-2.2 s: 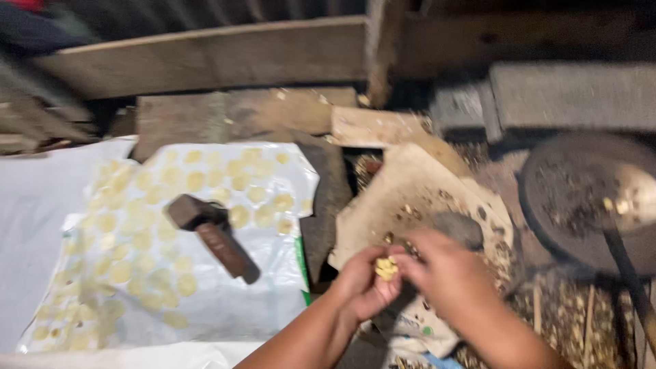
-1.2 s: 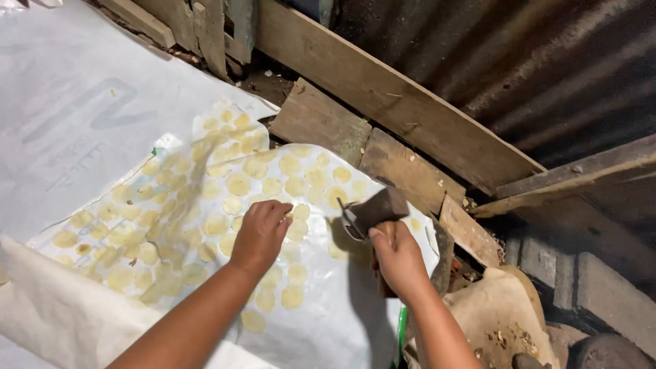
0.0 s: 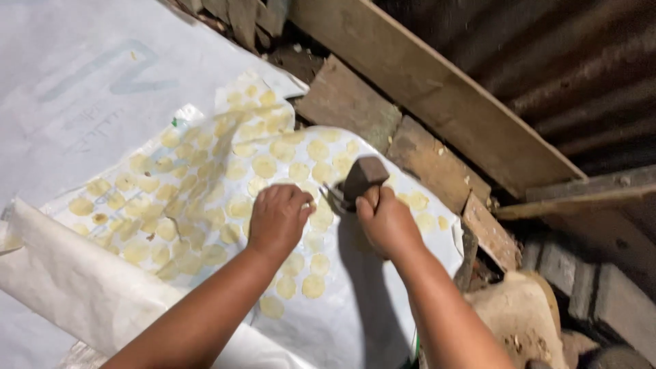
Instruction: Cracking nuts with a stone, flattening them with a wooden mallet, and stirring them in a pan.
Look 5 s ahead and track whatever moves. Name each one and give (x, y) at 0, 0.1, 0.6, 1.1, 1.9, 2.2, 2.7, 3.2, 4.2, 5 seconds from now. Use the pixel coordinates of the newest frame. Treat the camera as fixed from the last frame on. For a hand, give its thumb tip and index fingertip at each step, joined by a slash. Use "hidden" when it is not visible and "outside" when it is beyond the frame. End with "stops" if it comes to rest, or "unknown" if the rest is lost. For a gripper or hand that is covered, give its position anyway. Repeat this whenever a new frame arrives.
metal-headed mallet with wooden handle: (366, 188) (370, 189) (368, 228) (370, 219) (371, 230) (403, 216) (363, 250) (356, 240) (407, 340) (648, 322)
left hand: (310, 212)/(309, 201) (310, 209)/(308, 201) (305, 215)/(317, 195) (315, 230)/(326, 211) (321, 235)/(319, 216) (334, 246)/(341, 242) (297, 252)/(299, 228) (298, 243)/(300, 234) (301, 233)/(308, 220) (445, 262)/(442, 260)
right hand: (357, 204)/(375, 206) (362, 207)/(379, 211) (364, 253)/(373, 253) (362, 237)/(375, 244) (357, 250)/(377, 252) (381, 233)/(401, 241) (357, 270)/(374, 271) (352, 259)/(371, 264) (386, 350)/(402, 337) (583, 313)/(563, 316)

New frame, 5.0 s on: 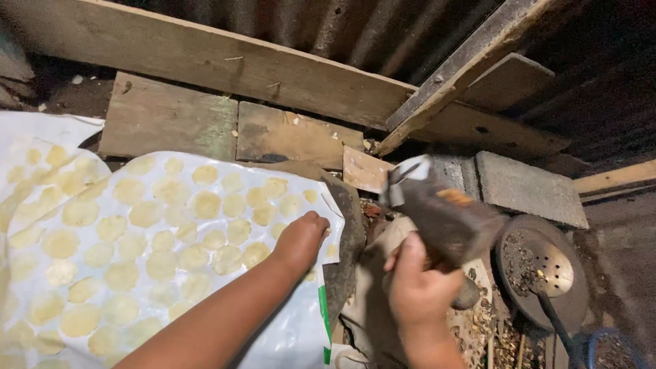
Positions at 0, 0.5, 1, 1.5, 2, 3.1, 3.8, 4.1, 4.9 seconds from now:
metal-headed mallet with wooden handle: (441, 225) (353, 222) (420, 217) (352, 227) (343, 207) (300, 288) (301, 288) (292, 294) (365, 162)
left hand: (326, 234)/(324, 232) (264, 209)/(271, 204) (322, 229)/(321, 225) (279, 217)/(285, 208) (297, 209)/(296, 201) (103, 301)/(99, 297) outside outside (278, 193)/(273, 166)
right hand: (411, 237)/(397, 248) (338, 240)/(356, 244) (383, 231)/(397, 234) (342, 245)/(357, 247) (330, 227)/(346, 233) (301, 319)/(317, 290) (300, 319)/(319, 291) (293, 325)/(312, 309) (348, 181)/(351, 171)

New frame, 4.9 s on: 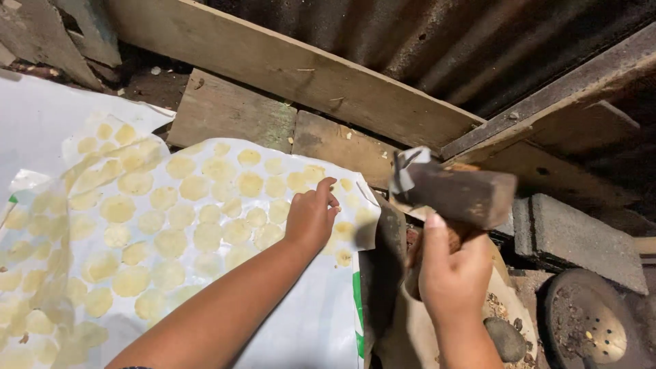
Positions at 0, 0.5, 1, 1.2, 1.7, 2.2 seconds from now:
metal-headed mallet with wooden handle: (453, 203) (370, 191) (365, 193) (356, 191) (368, 210) (327, 303)
white plastic sheet with flattened yellow chips: (184, 246) (195, 256) (183, 264) (183, 259) (182, 259) (171, 241)
left hand: (333, 210)/(333, 183) (207, 216)/(176, 192) (192, 232)/(153, 204) (192, 232)/(154, 204) (200, 222)/(164, 193) (111, 183)/(98, 158)
right hand: (432, 219)/(435, 209) (360, 210)/(379, 220) (355, 209)/(373, 217) (350, 210)/(366, 214) (356, 231)/(369, 237) (346, 305)/(339, 299)

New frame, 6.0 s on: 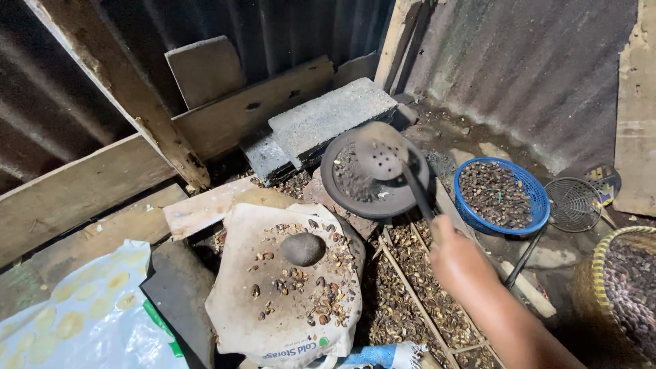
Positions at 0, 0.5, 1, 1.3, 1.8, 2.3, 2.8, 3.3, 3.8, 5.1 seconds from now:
round grey stone: (302, 249) (302, 249) (302, 249) (302, 249) (302, 249) (302, 249) (302, 249) (302, 249) (296, 250) (310, 275)
long-handled perforated ladle: (415, 190) (420, 218) (411, 216) (406, 218) (395, 217) (403, 216) (397, 218) (379, 235) (392, 209) (392, 209)
handful of dark roasted nuts: hidden hidden hidden hidden (355, 179) (362, 180) (351, 183) (287, 242) (230, 309) hidden
right hand: (437, 247)/(438, 227) (448, 271)/(447, 245) (442, 267)/(440, 243) (433, 266)/(430, 242) (427, 251)/(420, 236) (435, 246)/(430, 230) (432, 254)/(425, 236) (457, 300)/(445, 267) (302, 262)/(288, 229) (289, 282)/(295, 261)

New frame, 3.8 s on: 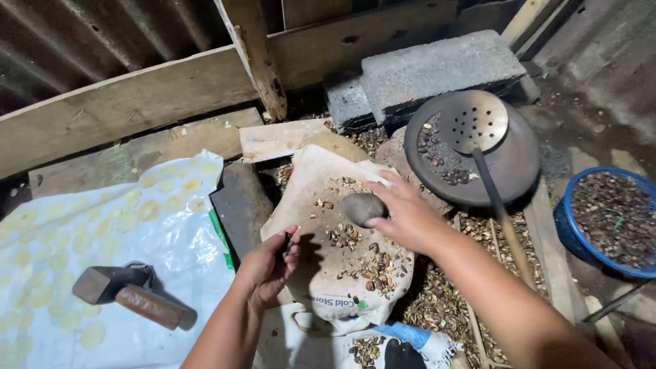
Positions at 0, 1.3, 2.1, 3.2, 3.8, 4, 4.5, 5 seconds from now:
round grey stone: (364, 208) (373, 238) (363, 243) (352, 231) (334, 232) (344, 223) (328, 237) (329, 229)
handful of dark roasted nuts: (287, 244) hidden hidden (314, 238) (311, 239) (311, 235) hidden hidden
left hand: (282, 233)/(294, 227) (345, 243)/(339, 237) (332, 240)/(327, 234) (319, 241)/(315, 233) (317, 246)/(314, 234) (314, 244)/(312, 233) (315, 248)/(306, 233) (307, 244)/(306, 227)
right hand: (371, 224)/(364, 185) (353, 239)/(362, 219) (353, 253)/(357, 228) (339, 241)/(345, 215) (328, 240)/(322, 221) (333, 230)/(335, 205) (321, 251)/(318, 227) (323, 238)/(324, 213)

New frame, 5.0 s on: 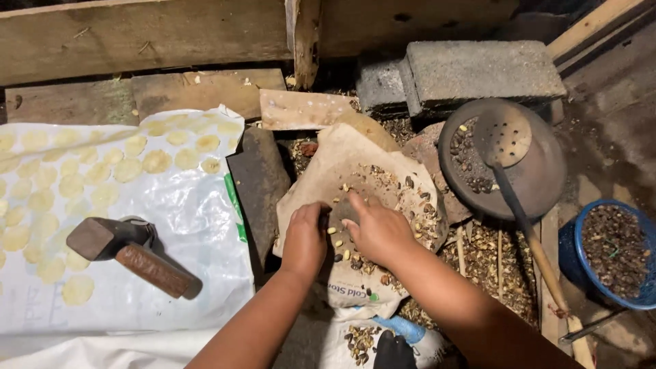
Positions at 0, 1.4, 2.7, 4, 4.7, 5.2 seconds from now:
round grey stone: (345, 213) (397, 218) (370, 205) (356, 200) (379, 203) (379, 203)
left hand: (325, 227)/(328, 209) (343, 254)/(338, 231) (333, 230)/(335, 222) (333, 219)/(331, 205) (339, 332)/(336, 333) outside
right hand: (349, 224)/(351, 198) (397, 225)/(406, 204) (368, 214)/(378, 195) (357, 209)/(361, 181) (438, 278)/(435, 264) (439, 286)/(435, 281)

